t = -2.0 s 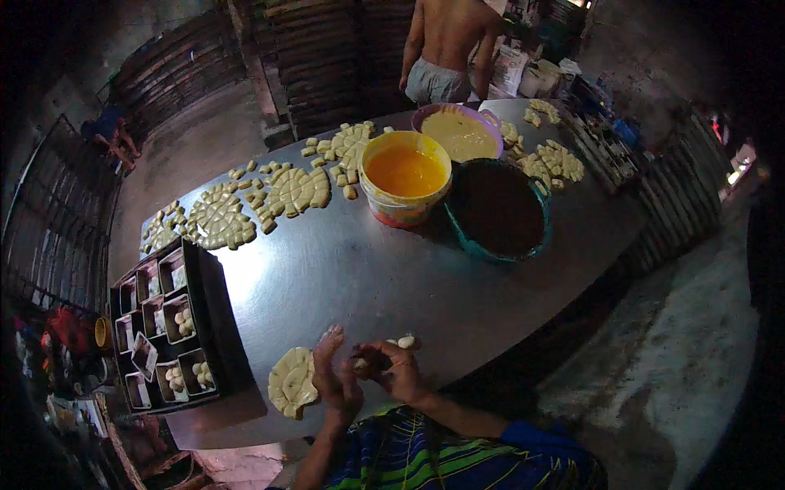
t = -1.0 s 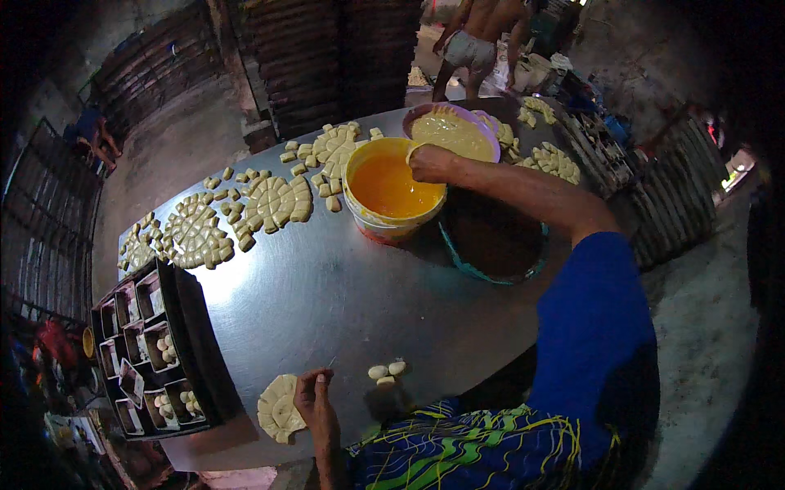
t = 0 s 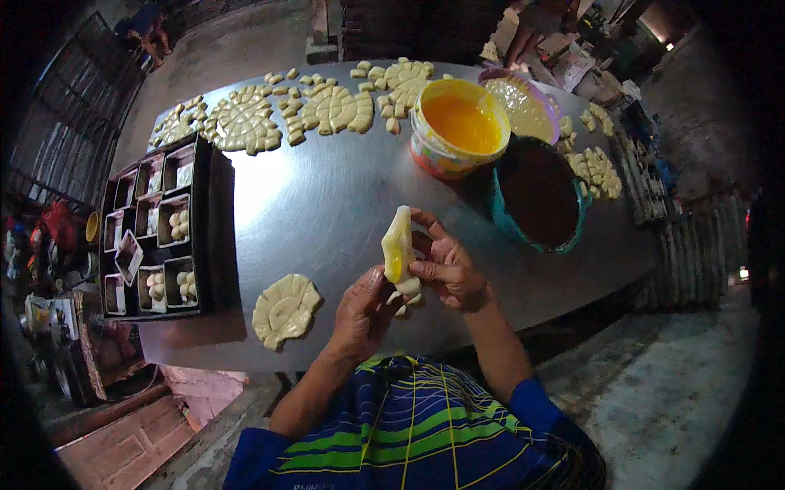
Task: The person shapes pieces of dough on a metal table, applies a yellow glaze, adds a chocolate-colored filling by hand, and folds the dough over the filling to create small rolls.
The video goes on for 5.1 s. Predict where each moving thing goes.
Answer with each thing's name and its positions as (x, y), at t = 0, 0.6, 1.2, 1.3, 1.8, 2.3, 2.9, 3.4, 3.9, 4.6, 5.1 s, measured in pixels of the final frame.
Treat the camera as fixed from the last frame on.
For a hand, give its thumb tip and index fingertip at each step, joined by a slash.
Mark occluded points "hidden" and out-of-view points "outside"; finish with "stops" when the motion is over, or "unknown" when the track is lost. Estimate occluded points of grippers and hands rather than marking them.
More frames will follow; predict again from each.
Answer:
dough piece with yellow filling: (397, 246) (367, 284) (378, 310) (378, 309) (373, 288) (378, 290) (400, 298) (418, 304) (409, 304) hidden hidden
left hand: (376, 274)/(395, 265) (338, 278)/(355, 270) (358, 287)/(357, 265) (359, 283)/(359, 266) (367, 292)/(371, 275) (369, 286)/(376, 274) (400, 305)/(401, 298) (408, 313)/(408, 281) (382, 316)/(394, 299) (369, 327)/(374, 313) (240, 337)/(235, 332)
right hand: (414, 264)/(405, 213) (381, 306)/(374, 283) (395, 314)/(388, 299) (395, 313)/(388, 298) (380, 302)/(383, 285) (384, 309)/(386, 291) (407, 300)/(407, 296) (424, 307)/(422, 294) (419, 316)/(411, 307) (397, 312)/(393, 288) (409, 300)/(412, 288)

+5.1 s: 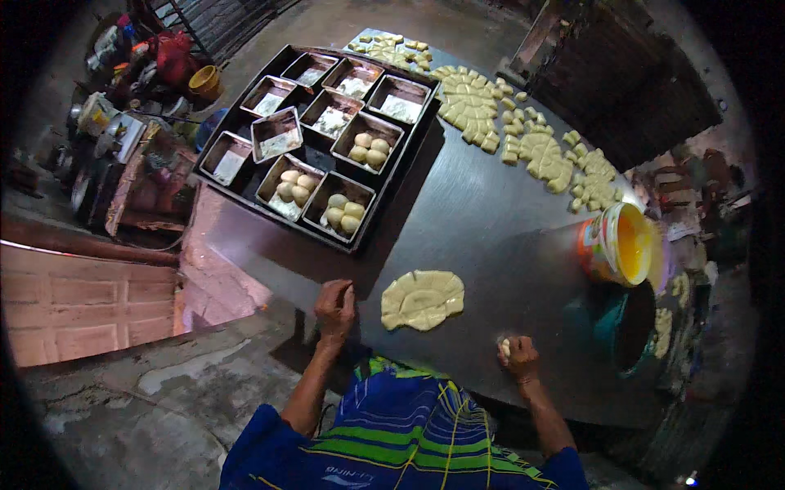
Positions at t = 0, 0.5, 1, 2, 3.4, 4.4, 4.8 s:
cluster of small dough rolls: (505, 348) (437, 138) (392, 100) (406, 105) stops
dough piece with chocolate filling: hidden hidden hidden (376, 355) (605, 376) (611, 363) (592, 346)
left hand: (350, 292)/(349, 285) (352, 295)/(348, 289) (351, 296)/(346, 292) (385, 303)/(373, 286) (567, 369)/(563, 370) (530, 334)/(526, 335) (577, 354)/(576, 355)
right hand: (501, 346)/(511, 338) (427, 143)/(441, 139) (391, 105)/(396, 84) (385, 360)/(386, 352) (603, 384)/(610, 365) (612, 362)/(609, 353) (596, 355)/(603, 330)

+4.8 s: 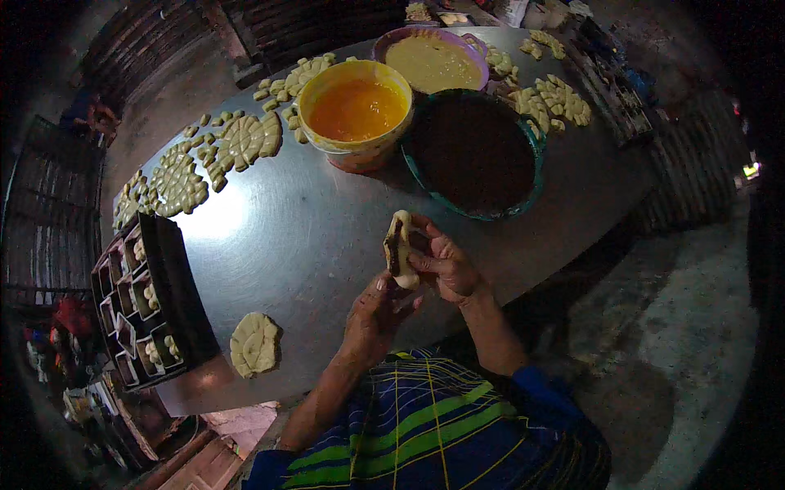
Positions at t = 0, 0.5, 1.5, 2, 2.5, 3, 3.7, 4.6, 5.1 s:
dough piece with chocolate filling: (400, 250) (371, 286) (333, 320) (313, 294) (324, 303) (324, 305) (339, 318) (326, 325) (343, 310)
left hand: (383, 279)/(403, 270) (340, 298)/(345, 299) (312, 313)/(323, 309) (302, 303)/(311, 289) (316, 312)/(320, 295) (314, 308)/(325, 296) (328, 327)/(330, 323) (300, 349)/(277, 325) (243, 360)/(243, 361)
right hand: (412, 256)/(403, 217) (388, 289)/(383, 256) (345, 321)/(336, 310) (320, 324)/(305, 306) (323, 308)/(327, 298) (333, 323)/(318, 312) (334, 319)/(333, 314) (333, 335)/(327, 323) (269, 379)/(258, 370)

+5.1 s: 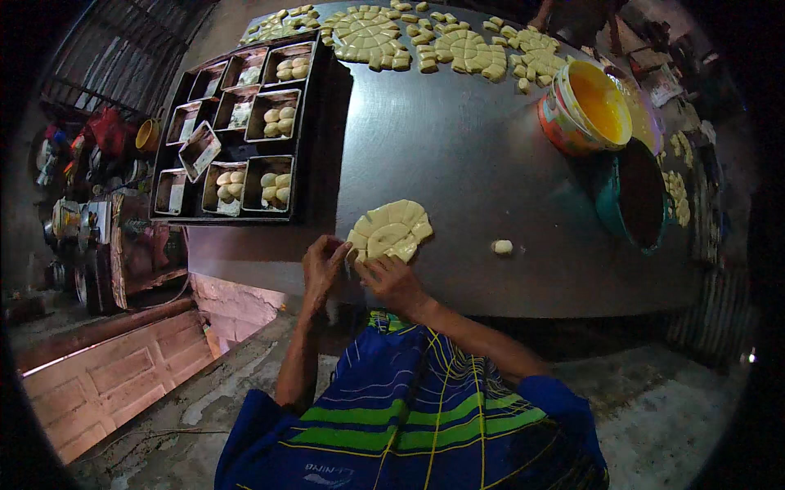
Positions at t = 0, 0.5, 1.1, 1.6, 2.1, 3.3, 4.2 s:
dough piece with cream filling: (363, 260) (342, 325) (448, 250) (531, 253) (598, 256) (601, 122) (641, 111)
left hand: (346, 245)/(340, 247) (351, 239)/(340, 242) (421, 225)/(425, 223) (554, 274)/(562, 266) (610, 272)/(607, 256) (410, 235)/(408, 228) (497, 227)/(495, 226)
right hand: (370, 279)/(365, 264) (348, 313)/(348, 311) (454, 252)/(440, 236) (549, 283)/(541, 260) (604, 267)/(597, 239) (603, 116)/(596, 113) (649, 122)/(642, 98)

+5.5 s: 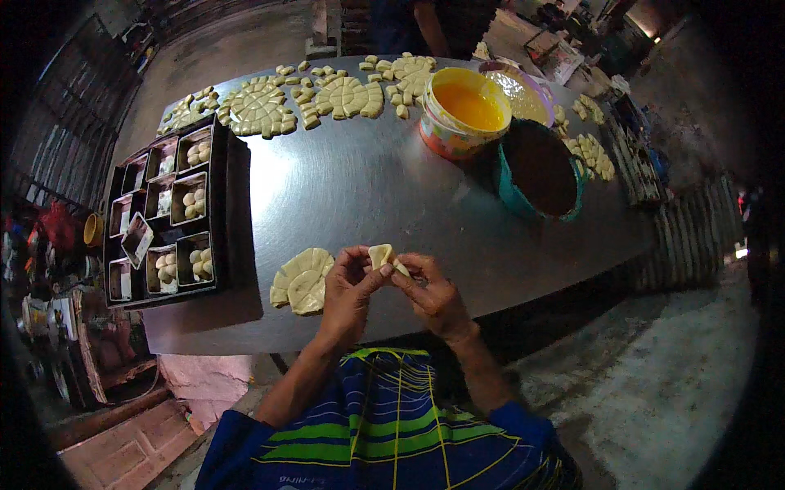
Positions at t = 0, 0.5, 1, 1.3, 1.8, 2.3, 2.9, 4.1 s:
dough piece with cream filling: (385, 258) (362, 298) (343, 278) (339, 275) (344, 270) (360, 290) (396, 312) (414, 277)
left hand: (378, 263)/(374, 256) (353, 289)/(363, 284) (328, 276)/(347, 269) (333, 277)/(343, 263) (336, 266)/(344, 258) (354, 282)/(364, 280) (395, 316)/(395, 306) (274, 299)/(266, 298)
right hand: (398, 290)/(390, 271) (379, 303)/(377, 283) (346, 298)/(342, 275) (347, 282)/(353, 265) (350, 284)/(353, 268) (367, 291)/(365, 282) (404, 314)/(404, 311) (415, 288)/(418, 268)

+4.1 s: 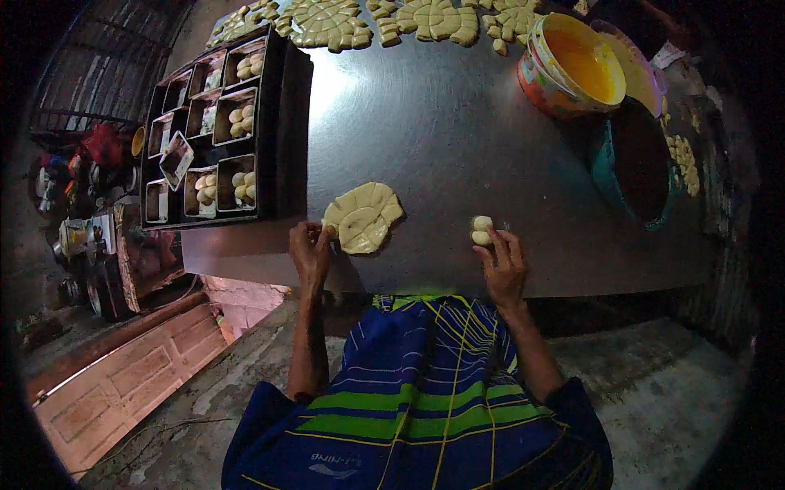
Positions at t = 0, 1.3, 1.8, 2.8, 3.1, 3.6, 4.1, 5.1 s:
dough piece with yellow filling: hidden (433, 220) (528, 261) (589, 89) (590, 108) (593, 99) (548, 146) (438, 232)
left hand: (325, 228)/(315, 226) (420, 197)/(409, 171) (565, 256)/(565, 228) (379, 218)/(380, 215) (383, 225)/(383, 220) (381, 221)/(382, 217) (515, 179)/(529, 178) (439, 235)/(433, 221)
right hand: (480, 249)/(489, 229) (429, 228)/(417, 210) (537, 235)/(524, 227) (596, 91)/(580, 93) (593, 104)/(576, 110) (595, 98)/(577, 96) (564, 164)/(549, 116) (460, 256)/(451, 237)

